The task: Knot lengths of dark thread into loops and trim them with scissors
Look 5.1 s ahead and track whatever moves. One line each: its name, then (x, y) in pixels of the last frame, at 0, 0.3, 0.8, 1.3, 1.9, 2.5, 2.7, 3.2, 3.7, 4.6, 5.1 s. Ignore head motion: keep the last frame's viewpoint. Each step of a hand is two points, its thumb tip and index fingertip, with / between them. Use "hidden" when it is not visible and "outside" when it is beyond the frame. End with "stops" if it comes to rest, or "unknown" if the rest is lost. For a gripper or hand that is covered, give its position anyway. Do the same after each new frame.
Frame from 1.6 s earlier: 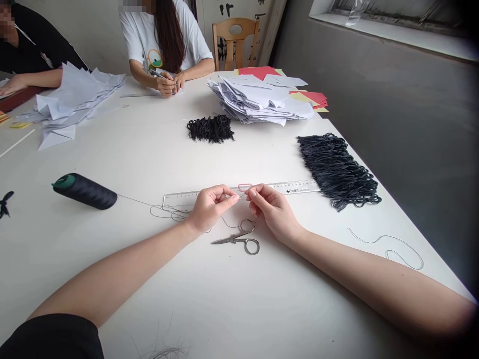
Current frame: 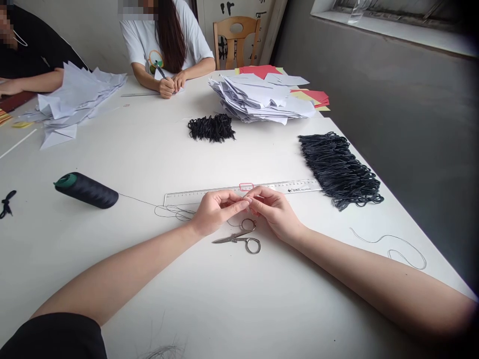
short length of dark thread: (248, 200) (246, 201) (241, 207) (241, 212) (241, 212) (241, 212) (241, 211) (242, 206) (246, 200) stops
left hand: (250, 203)/(250, 207) (247, 202)/(241, 211) (237, 208)/(230, 212) (239, 214)/(232, 218) (239, 214)/(232, 218) (239, 213)/(232, 217) (239, 214)/(233, 218) (242, 208)/(234, 214) (247, 202)/(240, 210) stops
right hand: (247, 198)/(248, 204) (251, 190)/(249, 204) (247, 204)/(243, 211) (245, 212)/(246, 218) (245, 212)/(247, 219) (246, 209)/(247, 216) (245, 210)/(247, 217) (252, 196)/(244, 206) (248, 200)/(247, 199) (249, 197)/(247, 201) (251, 193)/(246, 196)

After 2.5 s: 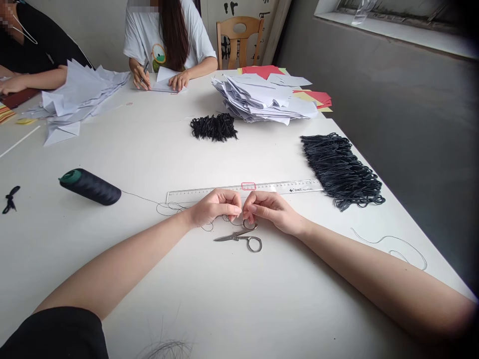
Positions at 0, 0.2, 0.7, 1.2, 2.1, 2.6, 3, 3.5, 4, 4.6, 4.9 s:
short length of dark thread: (243, 209) (243, 209) (245, 204) (248, 198) stops
left hand: (241, 211)/(235, 215) (242, 212)/(235, 215) (245, 206)/(237, 212) (250, 200)/(242, 208) (248, 199)/(243, 207) (247, 197)/(242, 205) (251, 199)/(246, 206) (247, 195)/(242, 201) (247, 197)/(242, 204) stops
right hand: (248, 207)/(249, 214) (248, 208)/(249, 215) (254, 194)/(246, 204) (250, 198)/(249, 197) (252, 195)/(249, 200) (253, 191)/(248, 194) (250, 196)/(248, 199) (249, 193)/(246, 196) (247, 195)/(241, 196) (249, 193)/(251, 200) (256, 185)/(253, 189)

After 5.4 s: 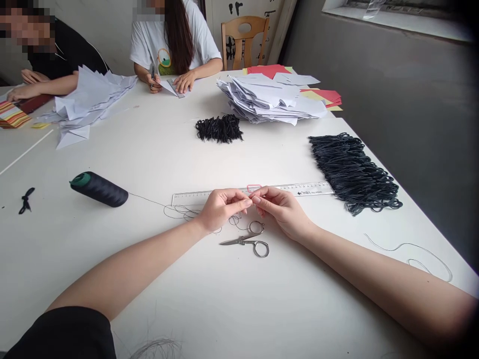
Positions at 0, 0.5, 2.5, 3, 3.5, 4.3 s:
short length of dark thread: (252, 199) (253, 201) (322, 173) (329, 185) (300, 197) (259, 215)
left hand: (254, 201)/(250, 208) (255, 203)/(249, 211) (255, 206)/(251, 212) (251, 204)/(248, 208) (244, 192)/(251, 171) (263, 211)/(260, 216)

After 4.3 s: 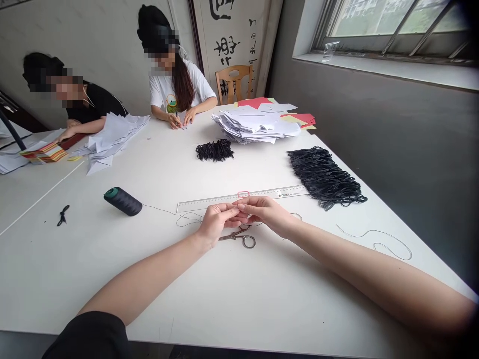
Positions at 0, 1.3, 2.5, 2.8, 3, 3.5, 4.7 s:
short length of dark thread: (241, 209) (261, 205) (249, 194) (245, 197) (252, 187) (258, 188) (253, 197)
left hand: (243, 206)/(244, 212) (241, 205)/(240, 209) (236, 204)/(237, 188) (243, 206)/(243, 207) (240, 208)/(238, 212) (236, 210)/(235, 213) (232, 210)/(229, 211)
right hand: (239, 206)/(235, 211) (267, 177)/(269, 175) (256, 190)/(252, 193) (254, 193)/(249, 197) (263, 177)/(263, 180) (268, 172)/(267, 173) (241, 206)/(244, 212)

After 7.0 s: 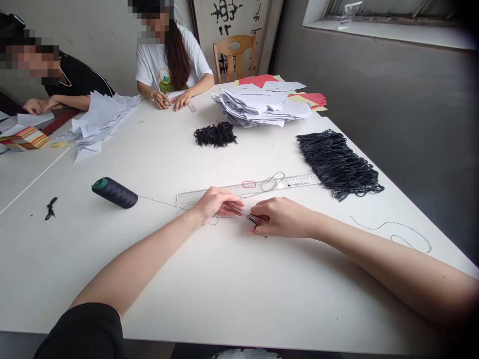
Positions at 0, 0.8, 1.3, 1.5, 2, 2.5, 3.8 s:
small metal scissors: (251, 217) (250, 217) (252, 226) (250, 234) (247, 232) (249, 234) (257, 210)
short length of dark thread: (268, 183) (269, 183) (269, 184) (268, 183) (252, 181) (251, 184) (242, 184)
left hand: (242, 197)/(243, 205) (242, 198)/(244, 205) (240, 195)/(242, 203) (229, 176)/(231, 182) (191, 166)/(195, 170) (197, 171)/(198, 163) (137, 184)/(130, 184)
right hand: (249, 232)/(269, 224) (249, 230)/(268, 223) (264, 238)/(265, 232) (260, 242)/(253, 237) (256, 241)/(251, 233) (256, 241)/(252, 234) (256, 212)/(264, 210)

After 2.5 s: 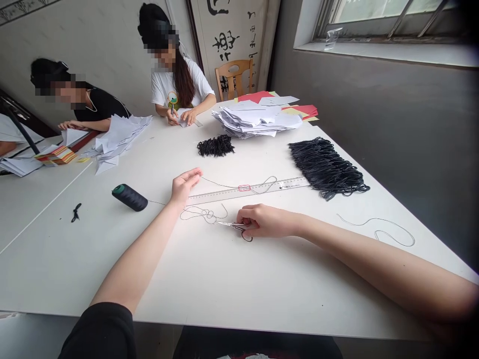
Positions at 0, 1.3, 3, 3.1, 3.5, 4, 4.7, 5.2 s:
small metal scissors: (239, 226) (248, 207) (238, 202) stops
spool of dark thread with green core: (130, 197) (135, 192) (112, 199) (110, 198) (127, 198) stops
long strand of dark thread: (202, 213) (202, 213) (276, 237) (272, 256) (268, 261) (229, 240) (238, 185) (208, 218)
left hand: (198, 176)/(199, 170) (149, 188)/(143, 188) (101, 186)/(108, 190) (105, 186)/(108, 190) (133, 188)/(119, 187) (200, 212)/(211, 198) (100, 186)/(100, 178) (214, 224)/(215, 224)
right hand: (248, 235)/(245, 229) (248, 211)/(256, 209) unknown

